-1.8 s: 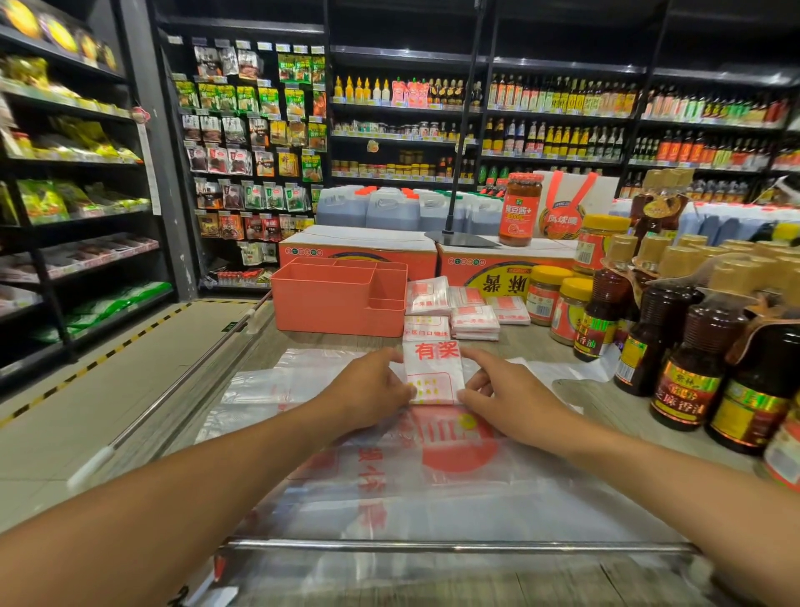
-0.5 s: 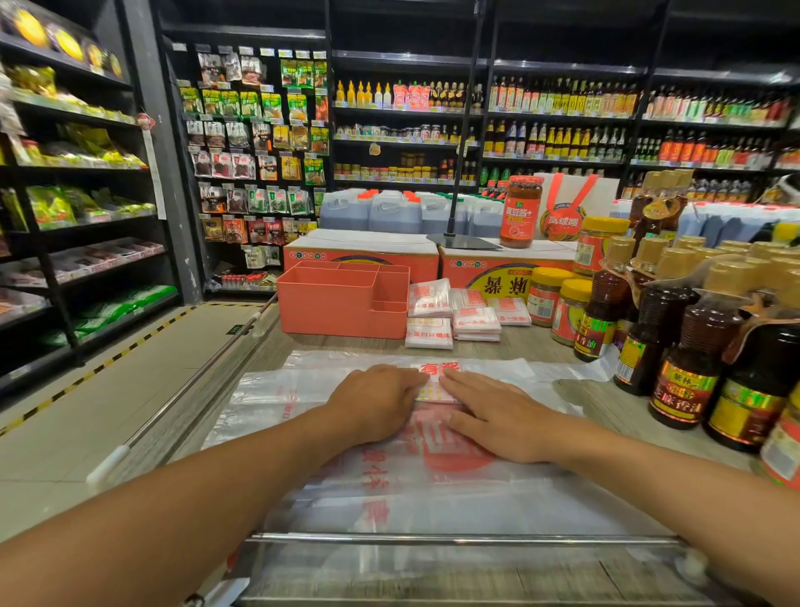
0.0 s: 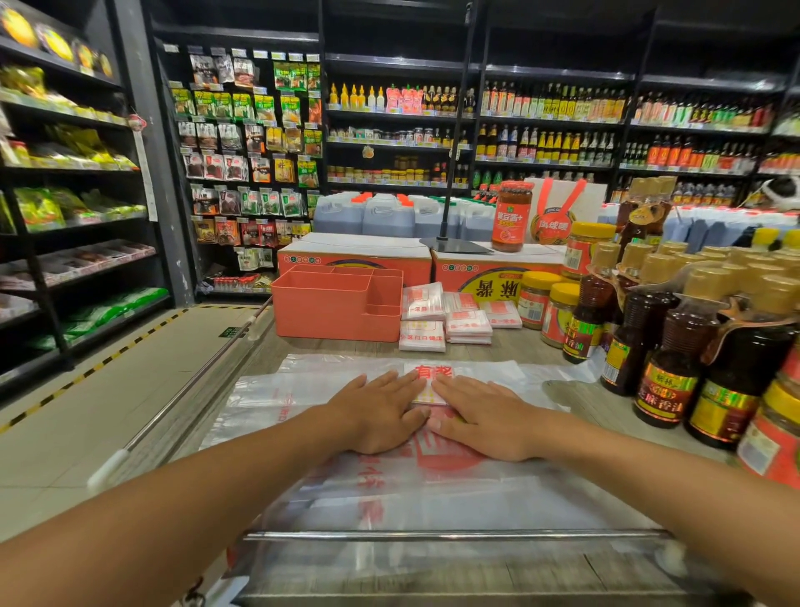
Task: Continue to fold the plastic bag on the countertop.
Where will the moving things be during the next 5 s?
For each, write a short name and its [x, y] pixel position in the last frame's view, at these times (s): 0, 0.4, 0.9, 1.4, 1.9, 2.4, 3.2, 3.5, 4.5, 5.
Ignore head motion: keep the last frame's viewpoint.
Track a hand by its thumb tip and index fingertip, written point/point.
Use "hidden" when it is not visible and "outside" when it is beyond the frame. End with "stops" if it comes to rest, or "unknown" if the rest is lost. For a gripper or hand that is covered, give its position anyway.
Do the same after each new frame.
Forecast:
small folded white plastic bag with red print: [431, 383] [427, 383] [425, 386] [429, 385] [475, 363] [510, 346] [505, 330] [511, 327] [522, 339] [522, 339]
translucent plastic bag with red logo: [416, 459] [416, 459] [416, 459] [416, 459] [416, 459] [416, 459] [416, 459] [416, 459] [416, 437] [416, 437]
left hand: [427, 408]/[426, 375] [423, 404]/[424, 374] [422, 405]/[423, 376] [423, 404]/[417, 363] [425, 406]/[416, 368] [424, 407]/[422, 375] [423, 407]/[423, 375] [425, 404]/[426, 374] [358, 502]/[373, 442] [360, 484]/[369, 441]
right hand: [431, 419]/[431, 377] [434, 387]/[431, 361] [434, 391]/[430, 364] [422, 396]/[420, 371] [477, 371]/[476, 368] [522, 351]/[515, 352] [511, 340]/[509, 333] [507, 354]/[500, 336] [492, 478]/[472, 442] [488, 492]/[474, 458]

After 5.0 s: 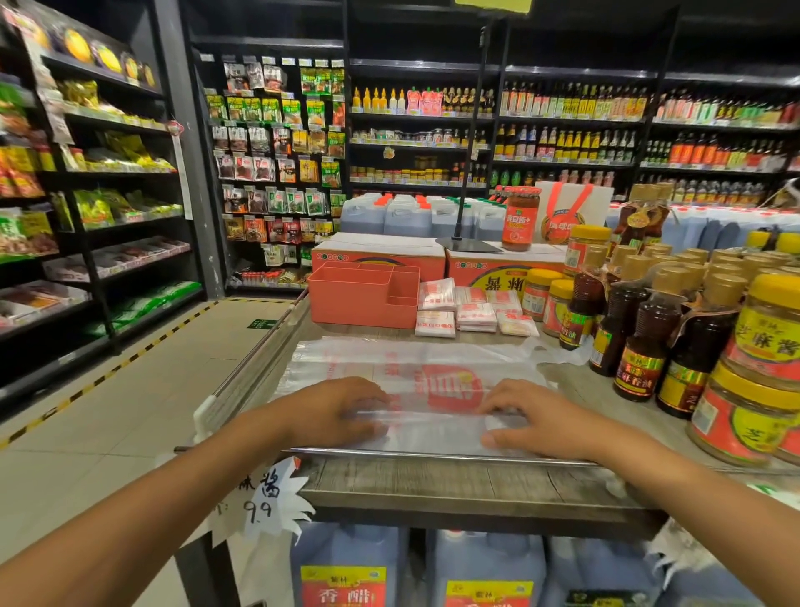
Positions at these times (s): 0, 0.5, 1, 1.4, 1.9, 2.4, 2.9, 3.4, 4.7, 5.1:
translucent plastic bag with red logo: [428, 400] [426, 395] [419, 390] [419, 387] [424, 389] [430, 389] [429, 389] [420, 388] [413, 390] [423, 388]
left hand: [383, 429]/[390, 400] [372, 409]/[378, 401] [347, 390]/[357, 391] [346, 389]/[356, 364] [403, 430]/[405, 400] [394, 431]/[410, 399] [393, 432]/[410, 401] [398, 436]/[421, 412] [309, 400]/[317, 368] [286, 402]/[303, 363]
right hand: [481, 438]/[472, 416] [489, 397]/[488, 401] [510, 389]/[484, 388] [495, 394]/[477, 380] [532, 396]/[508, 378] [589, 371]/[593, 374] [609, 390]/[598, 388] [419, 425]/[428, 426] [482, 424]/[465, 429] [557, 431]/[552, 441]

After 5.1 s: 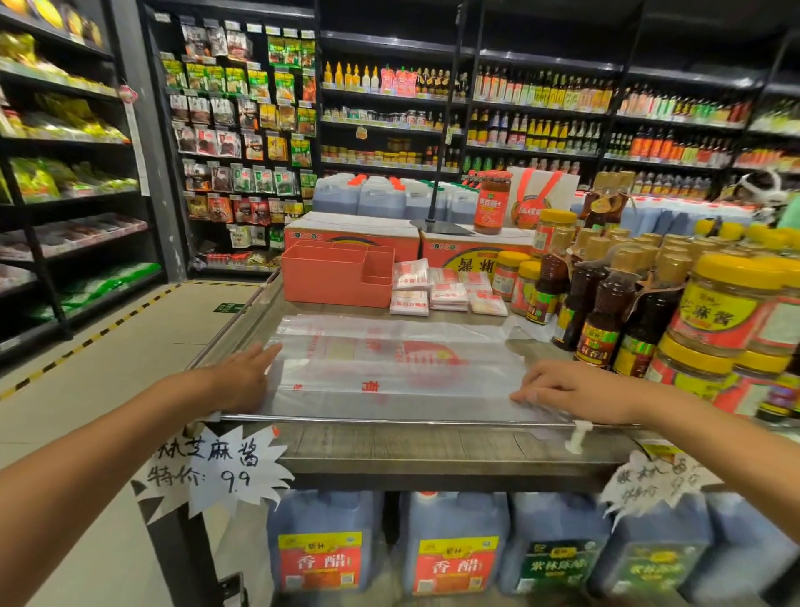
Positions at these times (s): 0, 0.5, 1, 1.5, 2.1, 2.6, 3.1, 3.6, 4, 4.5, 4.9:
translucent plastic bag with red logo: [398, 363] [399, 364] [396, 363] [393, 361] [400, 346] [394, 343] [390, 349] [389, 351] [395, 356] [393, 358] [400, 356]
left hand: [261, 378]/[278, 339] [265, 378]/[284, 335] [337, 391]/[351, 373] [343, 384]/[348, 370] [341, 325]/[350, 314] [349, 346]/[359, 324] [354, 357]/[368, 338] [358, 378]/[344, 352] [329, 375]/[324, 350] stops
right hand: [523, 397]/[518, 407] [538, 393]/[537, 408] [459, 385]/[449, 367] [437, 392]/[431, 366] [439, 333]/[429, 328] [428, 333]/[422, 324] [378, 379]/[371, 361] [367, 383]/[368, 355] [337, 376]/[341, 350] [407, 387]/[419, 355] [499, 383]/[513, 359]

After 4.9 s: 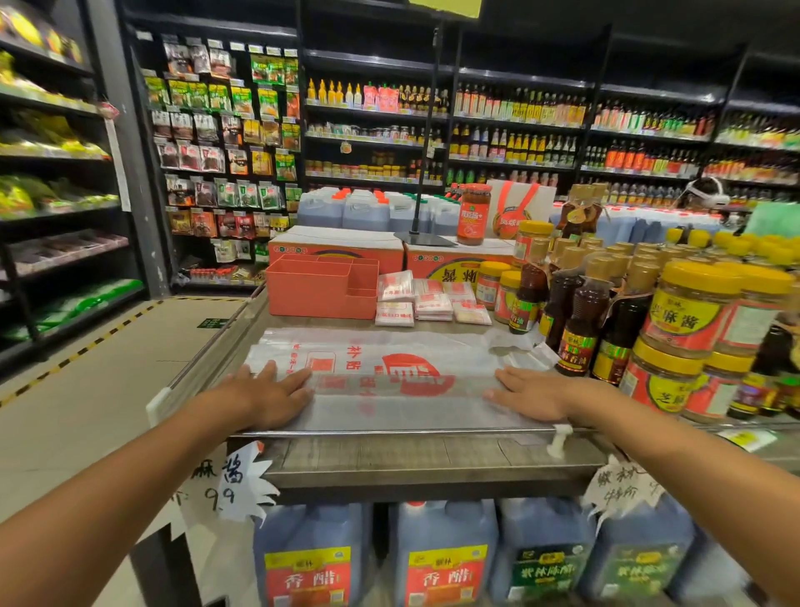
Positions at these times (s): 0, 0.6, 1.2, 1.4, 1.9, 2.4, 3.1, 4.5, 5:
translucent plastic bag with red logo: [385, 367] [380, 365] [377, 373] [375, 376] [374, 370] [374, 353] stops
left hand: [311, 384]/[307, 361] [317, 381]/[305, 382] [328, 386]/[324, 371] [333, 390]/[328, 375] [334, 392]/[324, 382] [300, 341]/[308, 346] [346, 361]/[355, 340] [335, 384]/[335, 362] [335, 385]/[336, 362]
right hand: [482, 390]/[496, 366] [423, 380]/[420, 355] [421, 379]/[420, 370] [417, 378]/[418, 369] [410, 371]/[416, 369] [429, 351]/[417, 342] [414, 336]/[410, 331] [382, 383]/[379, 357] [429, 371]/[439, 350]

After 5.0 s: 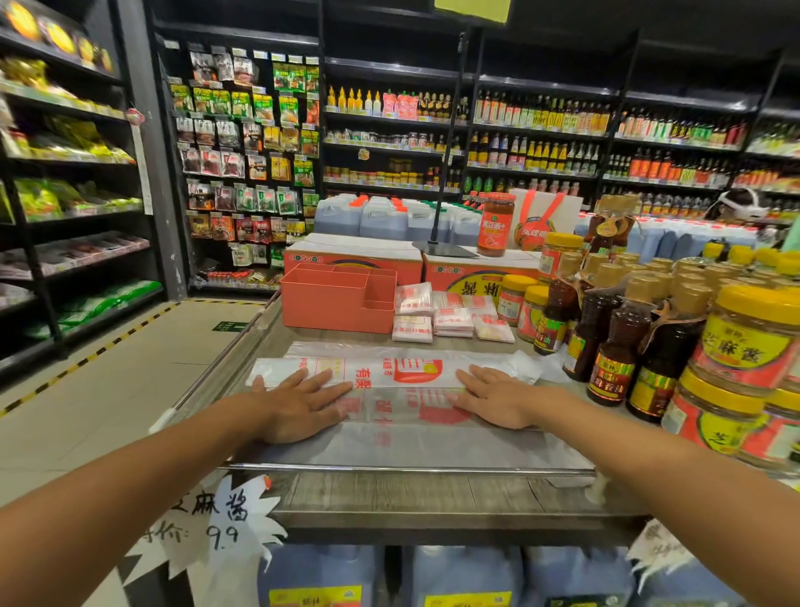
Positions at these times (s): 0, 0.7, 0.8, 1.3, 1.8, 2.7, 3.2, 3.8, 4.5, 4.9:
translucent plastic bag with red logo: [390, 372] [391, 371] [390, 370] [389, 372] [388, 370] [355, 367] [361, 297] [403, 137] [444, 279] [434, 379]
left hand: [350, 409]/[351, 381] [350, 408]/[351, 380] [350, 408]/[352, 380] [348, 407]/[352, 379] [349, 408]/[352, 378] [308, 367]/[317, 359] [297, 274]/[216, 215] [409, 210]/[413, 202] [440, 324]/[453, 315] [433, 419]/[440, 410]
right hand: [451, 395]/[460, 370] [481, 377]/[513, 380] [459, 373]/[487, 354] [433, 382]/[453, 361] [466, 375]/[484, 349] [383, 367]/[392, 377] [370, 287]/[371, 294] [418, 24]/[410, 36] [439, 195]/[442, 202] [432, 329]/[438, 329]

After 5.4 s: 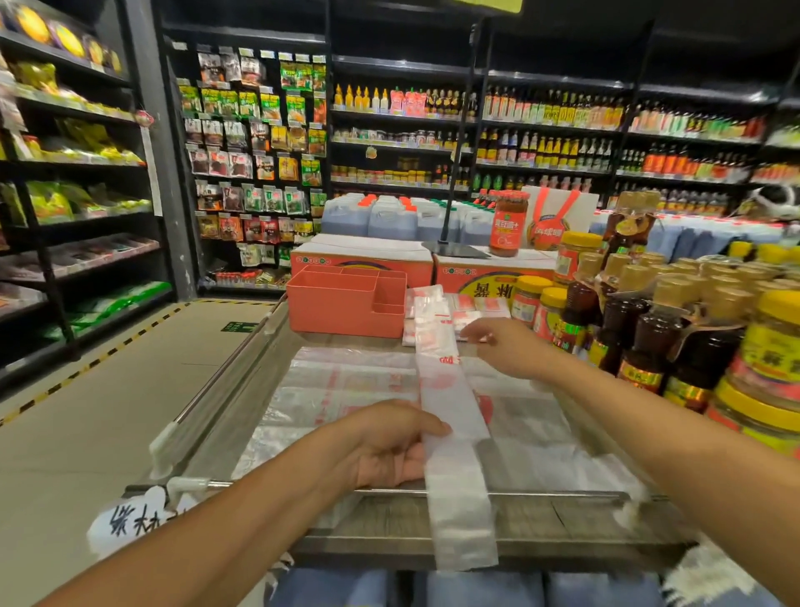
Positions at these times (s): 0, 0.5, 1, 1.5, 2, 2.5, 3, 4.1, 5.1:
translucent plastic bag with red logo: [448, 403] [451, 420] [452, 419] [450, 382] [442, 379] stops
left hand: [449, 440]/[461, 432] [453, 417]/[460, 434] [423, 444]/[443, 424] [423, 424]/[421, 398] [428, 419]/[407, 386] [431, 423]/[406, 387] [425, 420]/[432, 420] [429, 424]/[434, 416] [432, 428]/[440, 399]
right hand: [481, 348]/[463, 337] [477, 422]/[447, 408] [479, 444]/[453, 429] [476, 418]/[468, 421] [461, 412]/[481, 410] [459, 418]/[481, 418] [459, 412]/[444, 401] [447, 392]/[449, 354] [456, 426]/[451, 392]

